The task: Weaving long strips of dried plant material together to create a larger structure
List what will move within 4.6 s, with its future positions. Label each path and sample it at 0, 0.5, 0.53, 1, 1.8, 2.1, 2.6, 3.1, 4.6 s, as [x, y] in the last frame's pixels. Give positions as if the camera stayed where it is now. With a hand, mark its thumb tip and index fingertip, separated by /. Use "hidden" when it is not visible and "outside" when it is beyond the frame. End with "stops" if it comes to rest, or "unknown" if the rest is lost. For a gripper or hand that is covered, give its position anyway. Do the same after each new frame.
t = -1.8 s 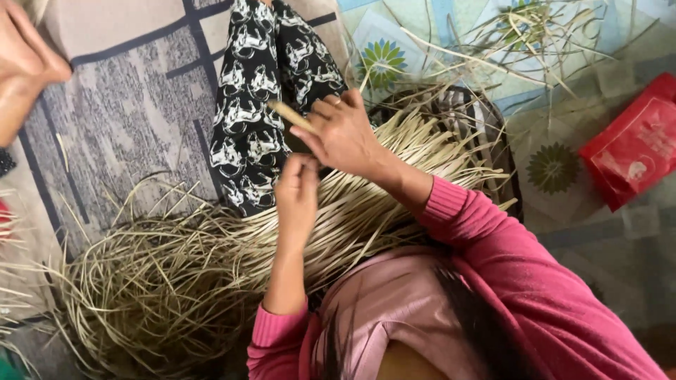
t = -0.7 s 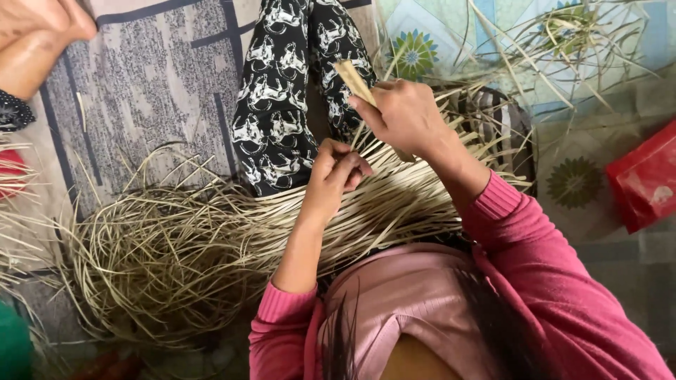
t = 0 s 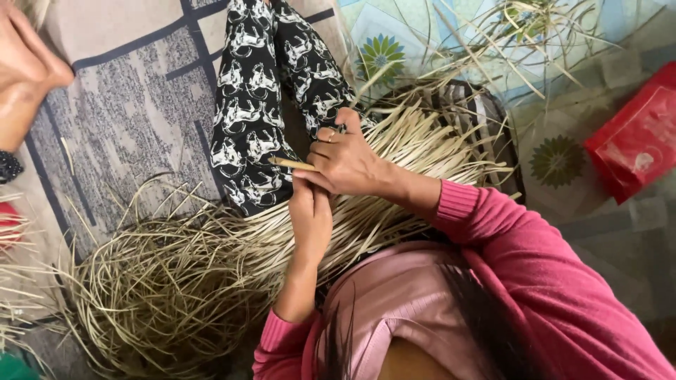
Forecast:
flat bamboo scraper: [298, 166] [354, 22] [352, 21] [287, 166] [280, 136] [307, 99] [289, 158] [336, 47] [314, 143]
long dried leaf strip: [361, 93] [349, 139] [346, 146] [364, 119] [298, 162] [329, 161] [350, 112] [340, 169] [331, 202]
left hand: [315, 180]/[321, 178] [336, 208]/[337, 210] [332, 203]/[334, 206] [310, 187]/[310, 171] [298, 162]/[307, 169] [319, 188]/[332, 195] [317, 188]/[322, 184] [325, 217]/[326, 214] [326, 228]/[331, 243]
right hand: [296, 174]/[315, 162] [339, 29]/[339, 3] [338, 29]/[344, 17] [286, 171]/[311, 172] [283, 150]/[302, 150] [308, 98]/[296, 89] [297, 171]/[313, 171] [332, 50]/[328, 37] [307, 146]/[297, 125]

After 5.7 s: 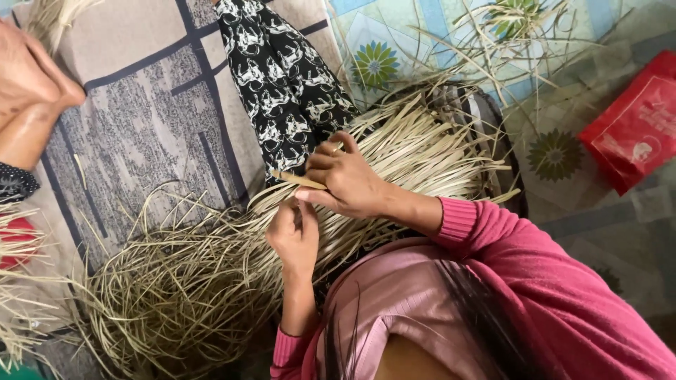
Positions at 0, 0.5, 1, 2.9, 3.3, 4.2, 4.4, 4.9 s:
flat bamboo scraper: [302, 182] [293, 184] [327, 82] hidden [306, 155] outside [453, 11] [318, 176]
long dried leaf strip: [299, 198] [309, 202] [329, 183] [358, 83] [483, 81] [272, 151] [248, 105] [248, 178]
left hand: [301, 197]/[305, 202] [308, 206]/[312, 206] [316, 239]/[319, 239] [266, 200]/[276, 204] [307, 193]/[313, 195] unknown
right hand: [297, 197]/[303, 186] [292, 194]/[314, 184] [317, 89]/[319, 74] unknown

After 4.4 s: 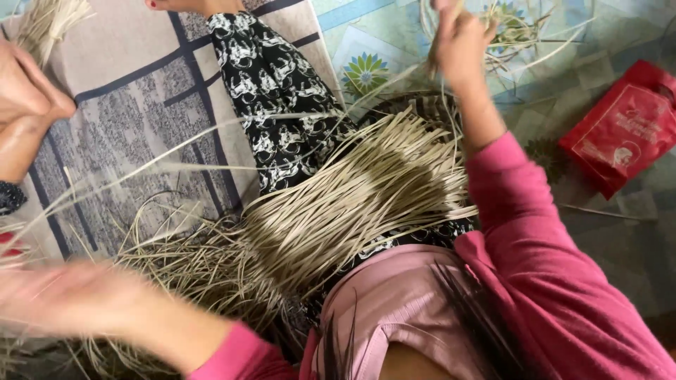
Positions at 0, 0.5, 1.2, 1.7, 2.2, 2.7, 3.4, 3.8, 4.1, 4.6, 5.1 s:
flat bamboo scraper: [435, 32] [313, 187] [301, 217] [309, 130] [301, 158] [294, 182] [368, 38] [325, 238] [310, 200] [415, 28] [281, 204]
long dried leaf strip: [243, 121] [244, 191] [297, 225] [321, 196] [346, 151] [313, 205] [323, 150] [322, 141] [331, 146] [355, 132] [302, 168]
left hand: [56, 169]/[58, 144] [308, 220]/[311, 218] [305, 221]/[308, 230] [322, 222]/[325, 222] [321, 220]/[324, 221] [312, 210]/[322, 214] [293, 213]/[304, 216] [310, 222]/[307, 237] [313, 216]/[311, 230] [283, 255]/[287, 248] [296, 234]/[296, 231]
right hand: [443, 9]/[429, 12] [305, 204]/[281, 203] [286, 226]/[309, 206] [298, 131]/[290, 113] unknown

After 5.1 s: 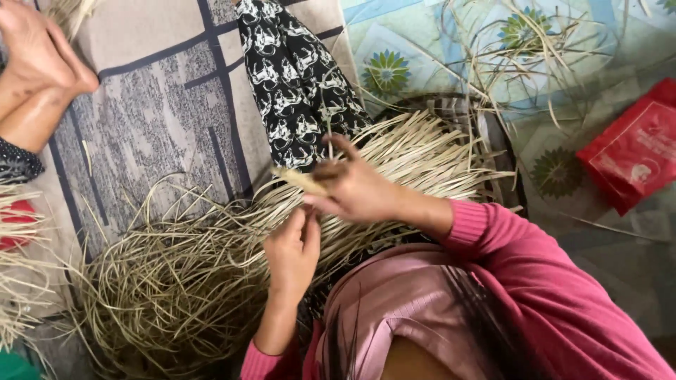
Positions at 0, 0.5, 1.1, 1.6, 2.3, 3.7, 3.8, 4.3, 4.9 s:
flat bamboo scraper: [304, 183] [307, 151] [311, 166] [304, 162] [314, 160] [306, 149] [315, 126] [310, 143] [321, 147]
long dried leaf strip: [328, 148] [324, 206] [219, 290] [332, 209] [328, 197] [399, 106] [399, 97] [411, 97] [344, 198]
left hand: [314, 216]/[314, 213] [319, 223]/[322, 219] [280, 218]/[260, 194] [331, 222]/[338, 227] [335, 205]/[334, 195] [327, 189]/[324, 191] [327, 195]/[322, 189] [309, 202]/[300, 192] [339, 214]/[349, 216]
right hand: [303, 189]/[299, 169] [306, 160]/[306, 148] [318, 179]/[327, 178] [313, 164]/[309, 154] [314, 173]/[321, 163] [312, 160]/[330, 163] [320, 139]/[330, 140] [327, 151]/[311, 139] [319, 156]/[328, 155]

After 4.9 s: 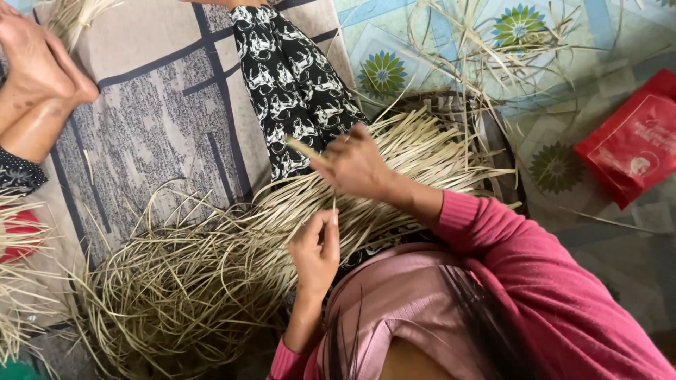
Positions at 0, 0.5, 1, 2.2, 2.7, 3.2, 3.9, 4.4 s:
flat bamboo scraper: [309, 153] [396, 64] [330, 132] [335, 175] [312, 163] [332, 87] [299, 172] [347, 59]
long dried leaf strip: [335, 203] [344, 177] [329, 184] [324, 190] [315, 188] [351, 180] [316, 199] [333, 171]
left hand: [330, 218]/[341, 220] [292, 252]/[295, 253] [322, 203]/[324, 204] [322, 191]/[329, 194] [328, 197]/[323, 193] [347, 224]/[349, 229] [326, 215]/[327, 212] [319, 215]/[324, 218]
right hand: [307, 162]/[317, 160] [395, 70]/[394, 38] [357, 119]/[309, 101] [321, 187]/[316, 179] [315, 179]/[335, 174] [327, 87]/[315, 60] [298, 174]/[305, 171] [339, 74]/[334, 34]

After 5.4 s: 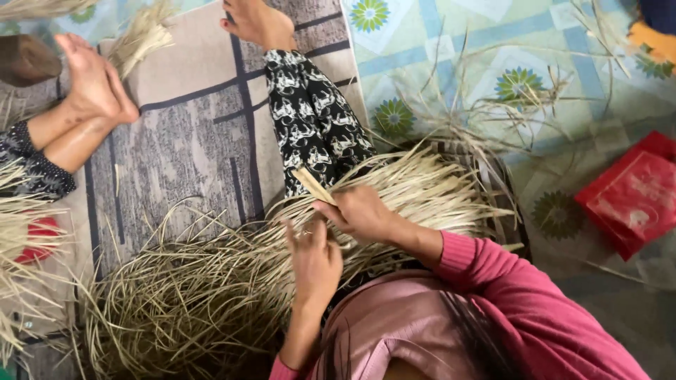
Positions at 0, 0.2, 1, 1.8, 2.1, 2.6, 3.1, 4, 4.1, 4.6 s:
flat bamboo scraper: [317, 188] [341, 162] [327, 201] [386, 132] [328, 200] [406, 96] [329, 217] [343, 156] [327, 174] [345, 159]
long dried leaf strip: [423, 142] [418, 146] [339, 229] [362, 205] [355, 230] [376, 189] [329, 230] [256, 266] [246, 271] [362, 215]
left hand: [325, 237]/[322, 216] [275, 250]/[261, 219] [345, 239]/[347, 239] [336, 232]/[340, 235] [355, 234]/[350, 247] [332, 240]/[337, 239] [334, 235]/[339, 233] [267, 227]/[259, 210] [317, 222]/[312, 203] [358, 236]/[358, 245]
right hand: [319, 203]/[339, 211] [341, 175]/[360, 189] [327, 212]/[344, 211] [388, 129]/[387, 127] [332, 222]/[358, 223] [399, 113]/[411, 127] [322, 224]/[337, 217] [341, 179]/[358, 194] [330, 188]/[346, 204] [337, 170]/[352, 174]

